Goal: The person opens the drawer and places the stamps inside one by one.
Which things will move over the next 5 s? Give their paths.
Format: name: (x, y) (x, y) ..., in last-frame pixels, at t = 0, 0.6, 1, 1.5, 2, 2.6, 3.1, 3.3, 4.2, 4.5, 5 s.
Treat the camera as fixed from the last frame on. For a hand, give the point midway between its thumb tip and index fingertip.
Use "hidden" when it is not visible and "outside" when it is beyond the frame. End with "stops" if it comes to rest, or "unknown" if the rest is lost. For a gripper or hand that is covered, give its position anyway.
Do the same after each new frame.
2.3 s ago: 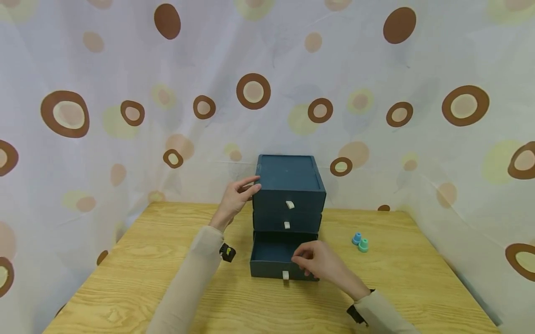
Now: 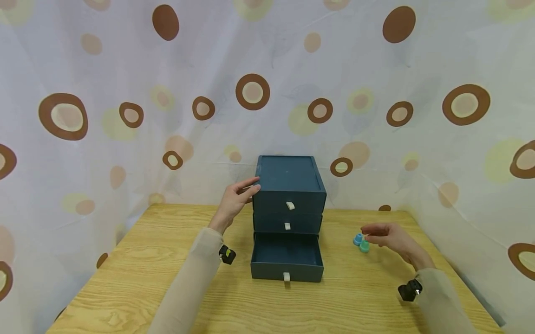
green stamp: (364, 246) (364, 247) (365, 249) (363, 247) (352, 241) (333, 236) (318, 237) (311, 240) (295, 245) (287, 246) (280, 249)
right hand: (366, 229) (367, 238) (364, 242) (363, 239) (353, 233) (334, 229) (320, 230) (313, 233) (297, 238) (289, 240) (283, 242)

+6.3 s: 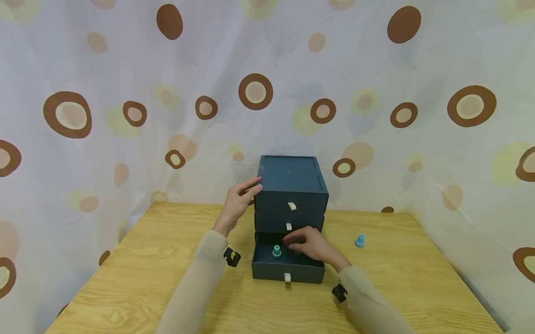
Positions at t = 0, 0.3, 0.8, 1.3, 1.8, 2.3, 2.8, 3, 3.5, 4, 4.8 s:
blue stamp: (360, 241) (360, 241) (360, 241) (360, 241) (359, 241) (359, 241) (360, 242) (360, 241) (359, 241) (360, 241) (345, 236)
right hand: (291, 240) (304, 236) (321, 229) (335, 231) (350, 236) (362, 239) (366, 238) (365, 235) (360, 233) (360, 234) (346, 227)

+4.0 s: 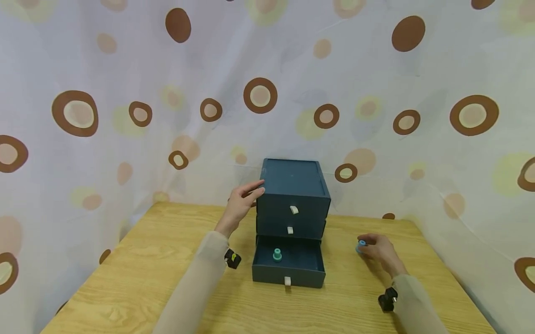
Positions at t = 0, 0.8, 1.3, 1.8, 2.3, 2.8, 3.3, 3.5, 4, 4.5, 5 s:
blue stamp: (361, 246) (346, 241) (336, 236) (334, 236) (327, 239) (320, 240) (310, 241) (305, 240) (301, 243) (298, 249) (297, 250)
right hand: (361, 240) (347, 232) (338, 227) (336, 229) (328, 233) (322, 233) (312, 235) (307, 234) (303, 237) (299, 245) (299, 245)

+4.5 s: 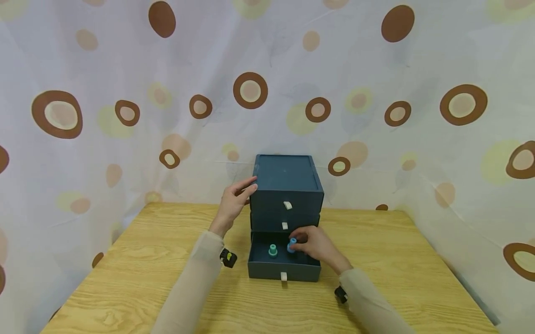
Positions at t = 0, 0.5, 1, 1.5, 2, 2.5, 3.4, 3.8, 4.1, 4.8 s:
dark blue drawer with white pull tab: (283, 261) (283, 261) (283, 261) (283, 261) (283, 261) (283, 261) (283, 260) (283, 257) (282, 255) (283, 248)
right hand: (294, 240) (294, 240) (294, 239) (293, 239) (287, 251) (285, 265) (285, 276) (285, 270) (284, 265) (285, 254)

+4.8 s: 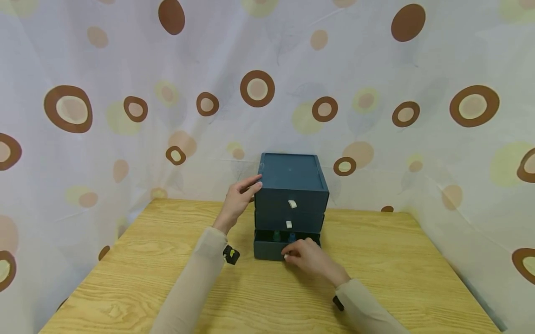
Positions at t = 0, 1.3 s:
right hand: (289, 253) (289, 242)

